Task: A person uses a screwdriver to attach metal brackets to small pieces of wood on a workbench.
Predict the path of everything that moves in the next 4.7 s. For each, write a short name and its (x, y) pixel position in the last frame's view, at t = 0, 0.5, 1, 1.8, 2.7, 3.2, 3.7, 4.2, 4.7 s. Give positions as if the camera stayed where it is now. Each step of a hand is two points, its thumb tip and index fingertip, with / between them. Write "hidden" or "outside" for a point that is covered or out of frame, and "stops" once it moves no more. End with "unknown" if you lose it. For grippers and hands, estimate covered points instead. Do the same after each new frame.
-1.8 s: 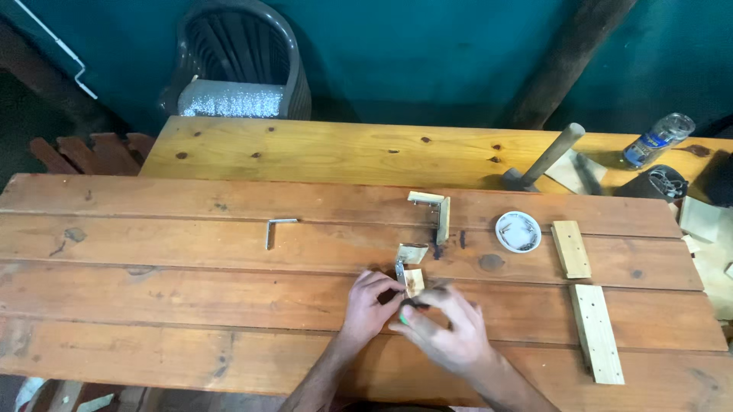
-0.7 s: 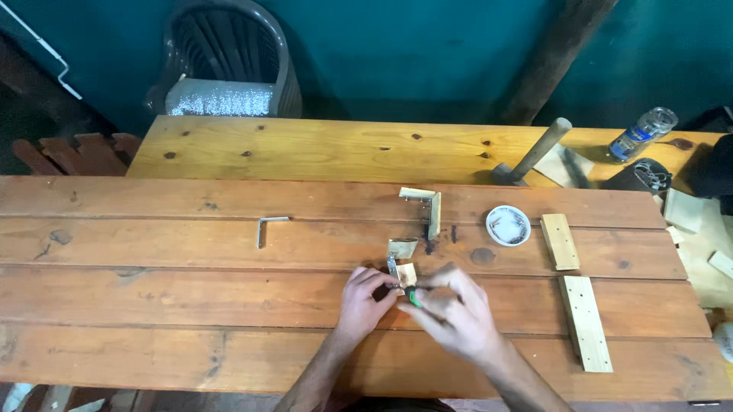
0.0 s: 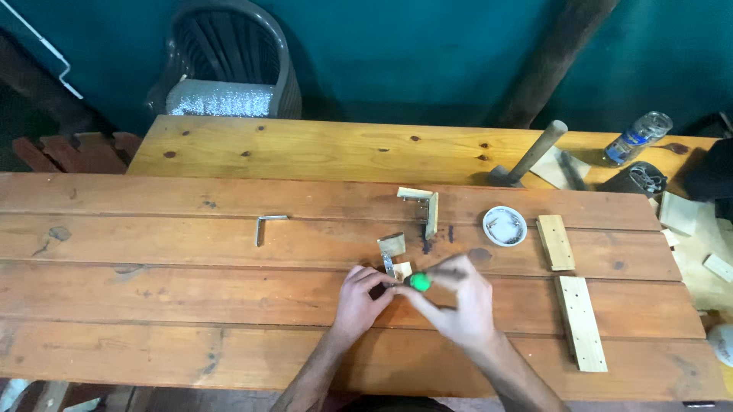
screwdriver with black and green handle: (413, 282) (502, 274) (483, 293) stops
two small wood pieces joined by a bracket: (395, 257) (386, 258) (383, 262) (373, 272) (312, 210) (345, 199) (360, 201) (369, 202) (369, 202)
left hand: (397, 286)/(396, 283) (394, 284)/(394, 283) (396, 285)/(398, 283) (363, 308)/(371, 305) (316, 246)/(308, 228) (349, 237)/(340, 213) (366, 238)/(358, 214) (344, 245)/(341, 225) (253, 220)/(257, 214)
right hand: (400, 292)/(419, 280) (535, 279)/(560, 277) (500, 320)/(515, 310) (397, 281)/(393, 264) (337, 204)/(332, 197) (366, 190)/(363, 185) (380, 190)/(378, 188) (381, 206)/(376, 194) (374, 302)/(368, 299)

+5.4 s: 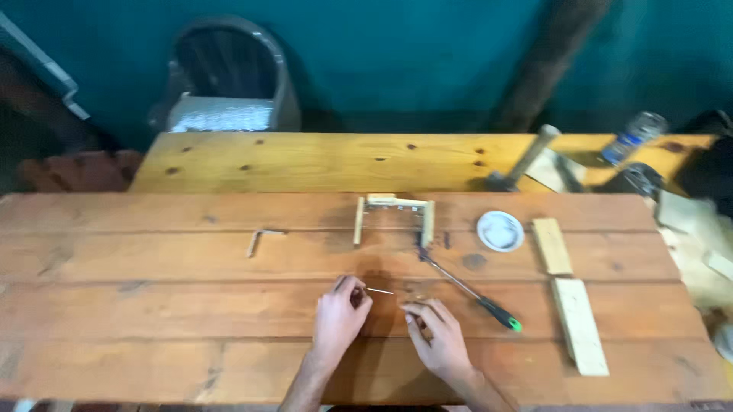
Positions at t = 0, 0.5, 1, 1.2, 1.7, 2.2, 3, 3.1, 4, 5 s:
metal L bracket: (372, 291) (392, 296) (396, 295) (398, 288) (393, 300) (390, 294) (403, 296) stops
long wooden slat with drilled holes: (582, 326) (577, 314) (535, 312) (463, 322) (409, 313) (408, 307) (416, 320) stops
left hand: (361, 296)/(361, 291) (382, 300)/(384, 290) (383, 296)/(382, 293) (384, 286)/(385, 283) (381, 284)/(388, 274) (385, 285)/(387, 274) (404, 284)/(404, 283) (403, 284)/(403, 282) (404, 303)/(404, 288) (405, 302)/(405, 286)
right hand: (410, 316)/(401, 309) (566, 327)/(576, 315) (529, 337)/(539, 320) (463, 347)/(468, 323) (404, 340)/(413, 319) (398, 335)/(394, 312) (401, 344)/(406, 315) (400, 345)/(406, 315) (404, 340)/(407, 313) (546, 235)/(544, 240)

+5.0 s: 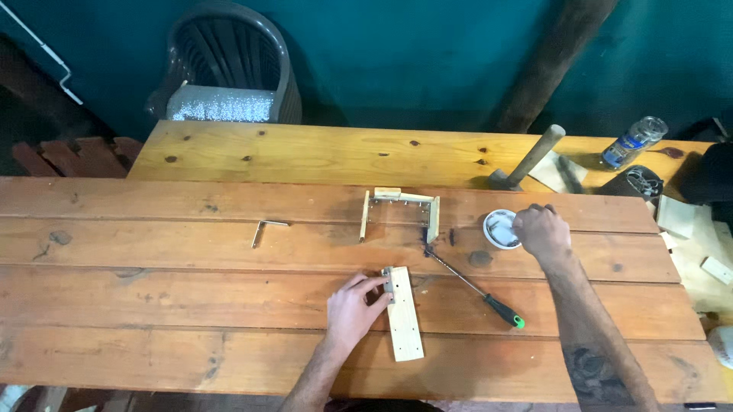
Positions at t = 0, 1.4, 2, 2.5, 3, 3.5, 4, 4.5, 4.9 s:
screwdriver with black and green handle: (482, 295) (482, 295) (482, 295) (504, 280) (416, 259) (410, 259) (395, 262) (391, 267) (392, 261)
right hand: (523, 221)/(521, 226) (387, 285)/(388, 279) (465, 291)/(476, 284) (508, 286)/(517, 272) (427, 261)/(433, 233) (417, 262)/(428, 237) (393, 269)/(392, 248) (391, 274)/(386, 256) (401, 266)/(392, 243)

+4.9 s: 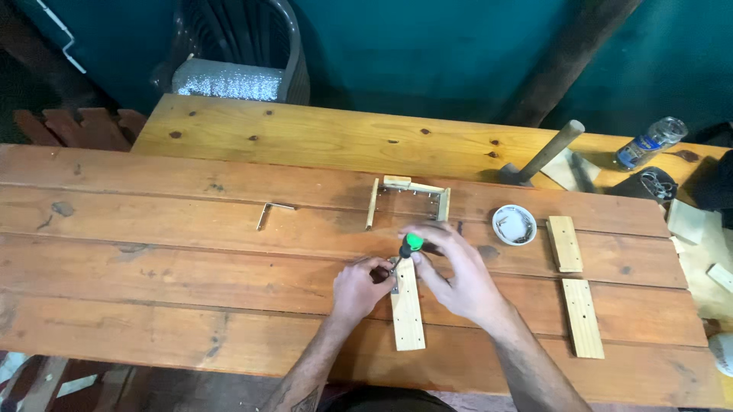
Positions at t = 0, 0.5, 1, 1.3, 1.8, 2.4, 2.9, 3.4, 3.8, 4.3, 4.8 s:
screwdriver with black and green handle: (407, 250) (404, 256) (404, 245) (408, 248) (408, 244) (403, 243) (412, 251) (411, 240) (410, 245) (418, 247) (522, 274)
right hand: (416, 255)/(409, 231) (402, 263)/(413, 248) (412, 246)/(401, 233) (405, 252)/(408, 236) (419, 241)/(401, 222) (410, 250)/(397, 236) (395, 253)/(409, 232) (405, 245)/(409, 229) (411, 251)/(408, 240) (410, 248)/(418, 236) (521, 284)/(539, 276)

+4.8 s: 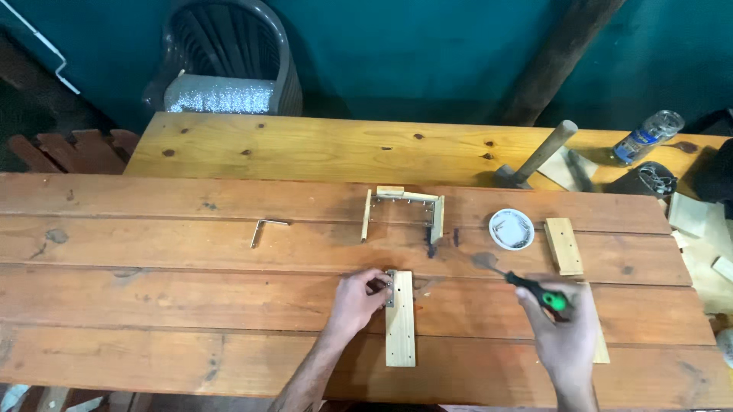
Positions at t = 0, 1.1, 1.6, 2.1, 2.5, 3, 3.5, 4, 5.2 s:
screwdriver with black and green handle: (519, 282) (498, 294) (498, 294) (498, 294) (498, 294) (498, 294) (498, 294) (531, 285) (406, 283)
left hand: (389, 292)/(392, 284) (391, 290)/(392, 281) (388, 293)/(390, 279) (389, 292)/(391, 282) (385, 292)/(391, 280) (388, 302)/(386, 299) stops
right hand: (517, 293)/(535, 285) (531, 225)/(532, 225) (522, 227)/(525, 228) (422, 282)/(418, 278) (393, 301)/(390, 304) (392, 303)/(395, 309) (430, 286)/(440, 288) (550, 311)/(551, 291) (412, 295)/(402, 274)

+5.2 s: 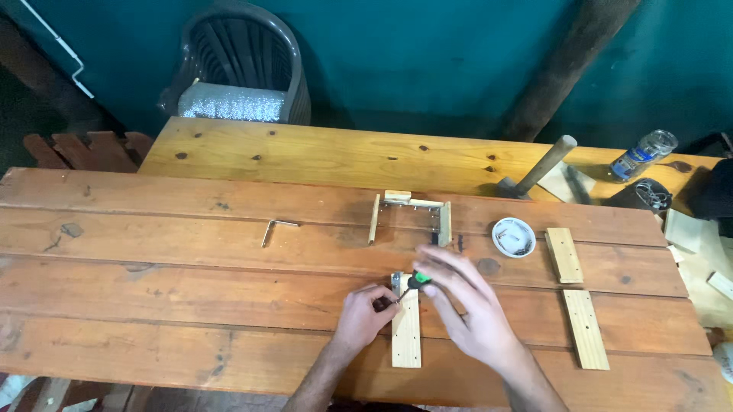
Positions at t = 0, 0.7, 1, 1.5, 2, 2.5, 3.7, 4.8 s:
screwdriver with black and green handle: (415, 283) (412, 271) (387, 254) (391, 247) (388, 219) (407, 251) (423, 259) (429, 239)
right hand: (425, 288)/(416, 267) (419, 281)/(416, 258) (424, 288)/(408, 272) (403, 303)/(397, 279) (390, 299)/(403, 278) (407, 294)/(407, 274) (411, 294)/(397, 278) (396, 296)/(409, 272)

